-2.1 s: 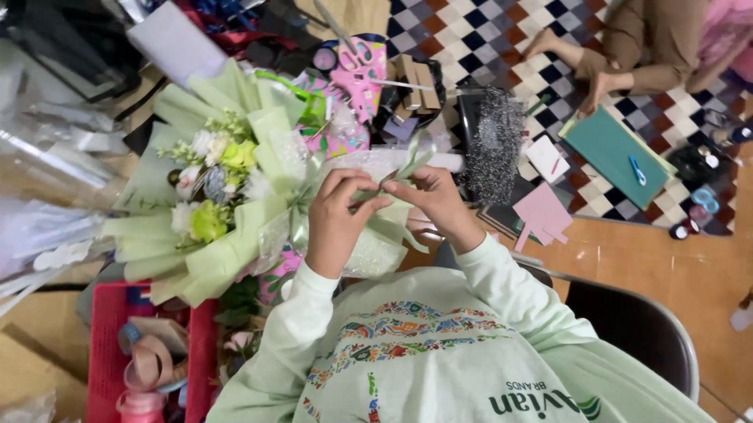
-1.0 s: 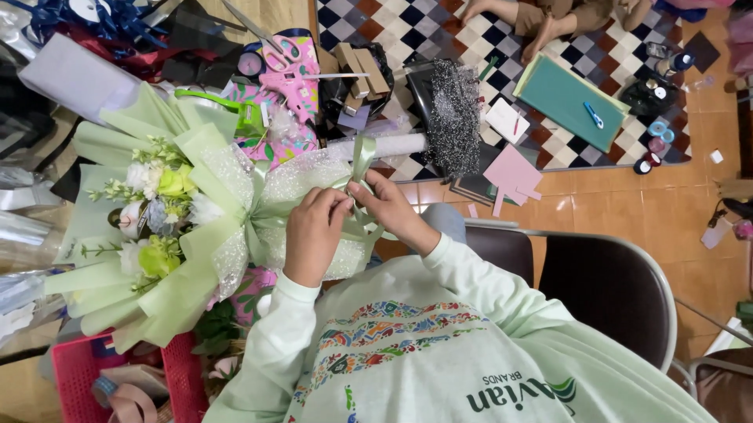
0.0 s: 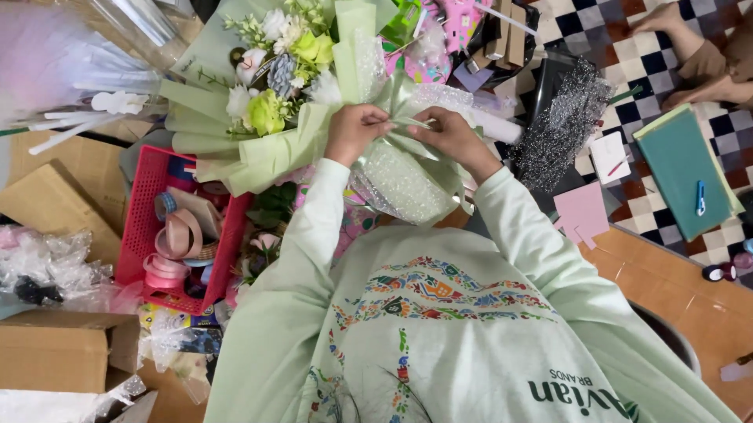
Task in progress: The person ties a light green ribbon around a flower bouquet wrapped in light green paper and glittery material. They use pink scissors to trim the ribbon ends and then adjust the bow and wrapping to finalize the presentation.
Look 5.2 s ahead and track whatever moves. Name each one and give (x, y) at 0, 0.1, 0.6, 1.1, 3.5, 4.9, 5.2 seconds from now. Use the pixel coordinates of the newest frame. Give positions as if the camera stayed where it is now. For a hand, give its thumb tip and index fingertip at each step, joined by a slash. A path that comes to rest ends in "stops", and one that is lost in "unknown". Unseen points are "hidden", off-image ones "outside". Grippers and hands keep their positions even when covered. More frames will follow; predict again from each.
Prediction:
light green satin ribbon: (400, 125) (407, 130) (378, 138) (351, 194) (494, 188) (368, 125) (369, 118)
left hand: (393, 129)/(391, 118) (379, 121)/(379, 112) (339, 131)/(339, 125) (338, 215)/(335, 217) (366, 115)/(368, 115) (366, 123)/(364, 112) (368, 115)/(366, 107)
right hand: (409, 131)/(413, 126) (431, 149)/(437, 139) (408, 242)/(390, 227) (366, 237)/(369, 219) unknown

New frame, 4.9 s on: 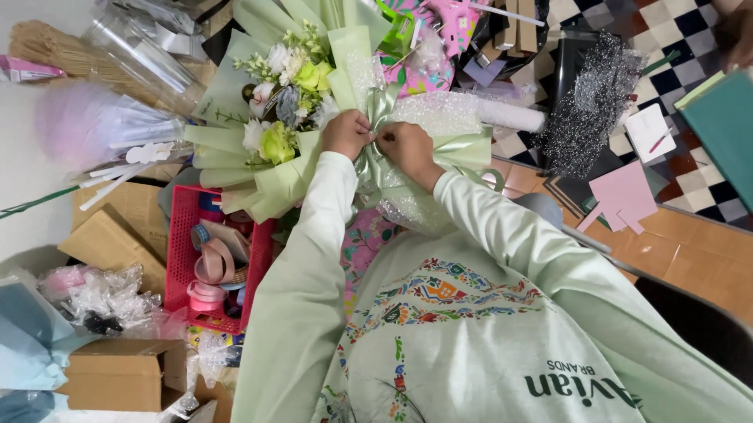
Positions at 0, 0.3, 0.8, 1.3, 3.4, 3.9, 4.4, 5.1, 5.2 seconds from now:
light green satin ribbon: (374, 141) (373, 136) (419, 159) (477, 184) (408, 165) (468, 163) (499, 104) (464, 124) (488, 128)
left hand: (372, 139)/(369, 129) (372, 132)/(370, 125) (370, 139)/(368, 129) (368, 136)/(365, 133) (334, 293)/(332, 292) (415, 310)/(402, 317) (481, 243)/(469, 240) (464, 135)/(460, 125) (474, 131)/(464, 123)
right hand: (380, 141)/(380, 139) (377, 134)/(373, 131) (476, 168)/(476, 164) (597, 102)/(599, 98) outside unknown

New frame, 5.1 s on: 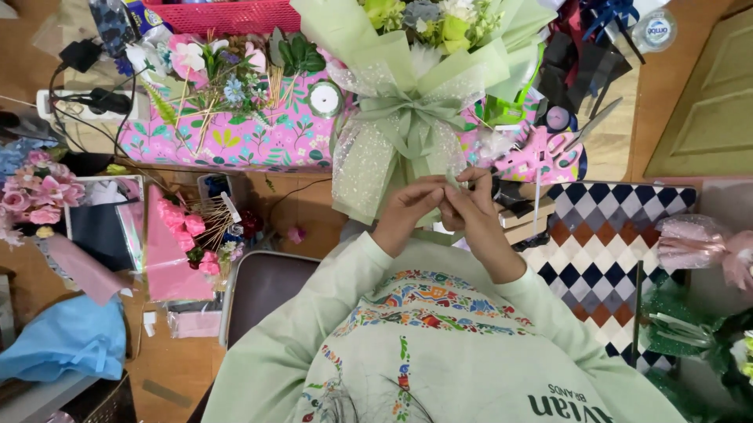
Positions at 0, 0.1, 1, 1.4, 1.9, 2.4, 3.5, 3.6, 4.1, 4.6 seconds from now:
light green satin ribbon: (451, 184) (452, 207) (426, 170) (407, 109) (460, 108) (468, 72) (430, 94) (430, 95) (430, 100) (433, 111)
left hand: (441, 188)/(448, 183) (448, 195)/(450, 186) (364, 131)/(356, 131) (375, 141)/(366, 149) (306, 20)/(269, 7) (325, 19)/outside (417, 99)/(418, 97) (416, 103)/(415, 100) (413, 111)/(416, 114) (406, 110)/(409, 107)
right hand: (455, 189)/(460, 180) (453, 189)/(453, 183) (435, 152)/(446, 137) (412, 116)/(417, 105) (502, 101)/(507, 89) (499, 79)/(499, 55) (426, 116)/(433, 112) (425, 116)/(427, 114) (434, 113)/(436, 113) (451, 131)/(455, 111)

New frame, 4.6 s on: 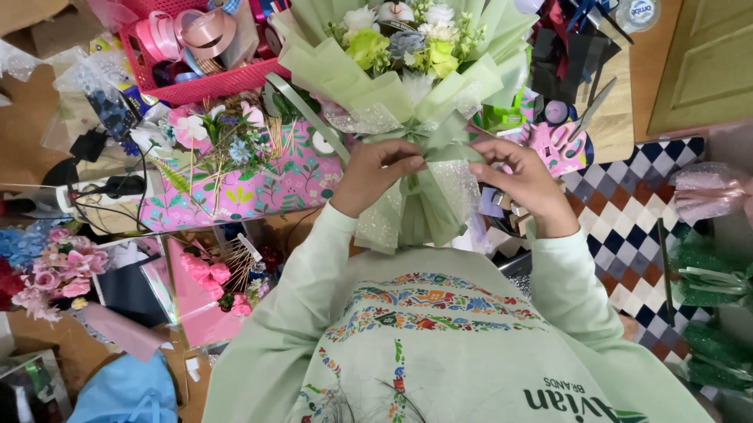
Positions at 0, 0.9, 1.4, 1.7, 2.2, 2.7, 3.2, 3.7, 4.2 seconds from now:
light green satin ribbon: (447, 153) (455, 164) (446, 159) (449, 143) (444, 150) (440, 160) (460, 163) (471, 172) (474, 160)
left hand: (422, 158)/(423, 152) (448, 180)/(446, 174) (436, 162)/(434, 161) (438, 149)/(433, 141) (436, 163)/(435, 148) (439, 161)/(436, 156) (453, 191)/(450, 181) (439, 180)/(442, 179) (436, 166)/(440, 169)
right hand: (469, 169)/(468, 147) (452, 174)/(455, 175) (451, 179)/(449, 172) (470, 176)/(475, 157) (444, 185)/(442, 175) (452, 187)/(453, 183) (450, 178)/(445, 163) (466, 166)/(469, 162) (463, 172)/(473, 157)

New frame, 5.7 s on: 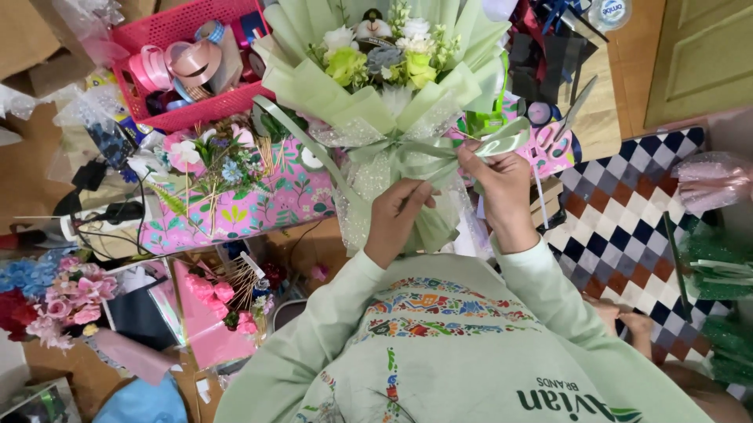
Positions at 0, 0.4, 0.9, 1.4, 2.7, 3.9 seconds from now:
light green satin ribbon: (471, 153) (458, 157) (450, 164) (450, 166) (424, 187) (441, 191)
left hand: (427, 182)/(439, 187) (400, 188)/(414, 196) (444, 180)/(430, 143) (436, 180)/(434, 165) (398, 194)/(401, 193) (418, 201)/(423, 177)
right hand: (460, 150)/(461, 149) (463, 150)/(465, 152) (432, 177)/(428, 162) (471, 177)/(472, 163) (439, 178)/(434, 175) (469, 184)/(467, 176)

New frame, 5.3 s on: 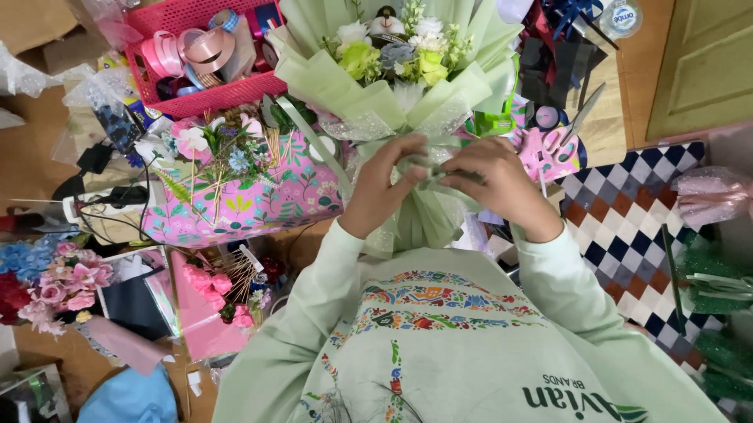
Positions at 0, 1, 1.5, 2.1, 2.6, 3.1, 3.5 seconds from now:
light green satin ribbon: (433, 172) (444, 186) (460, 188) (449, 161) (443, 159) (434, 180) (420, 194)
left hand: (429, 167)/(425, 136) (455, 189)/(425, 129) (461, 191)/(464, 186) (427, 165)/(435, 155) (438, 169)/(435, 167) (426, 172)/(427, 170) (402, 175)/(406, 181)
right hand: (443, 182)/(444, 168) (446, 198)/(435, 178) (461, 189)/(457, 184) (475, 176)/(465, 151) (429, 206)/(422, 198) (405, 217)/(405, 195) (432, 201)/(423, 212)

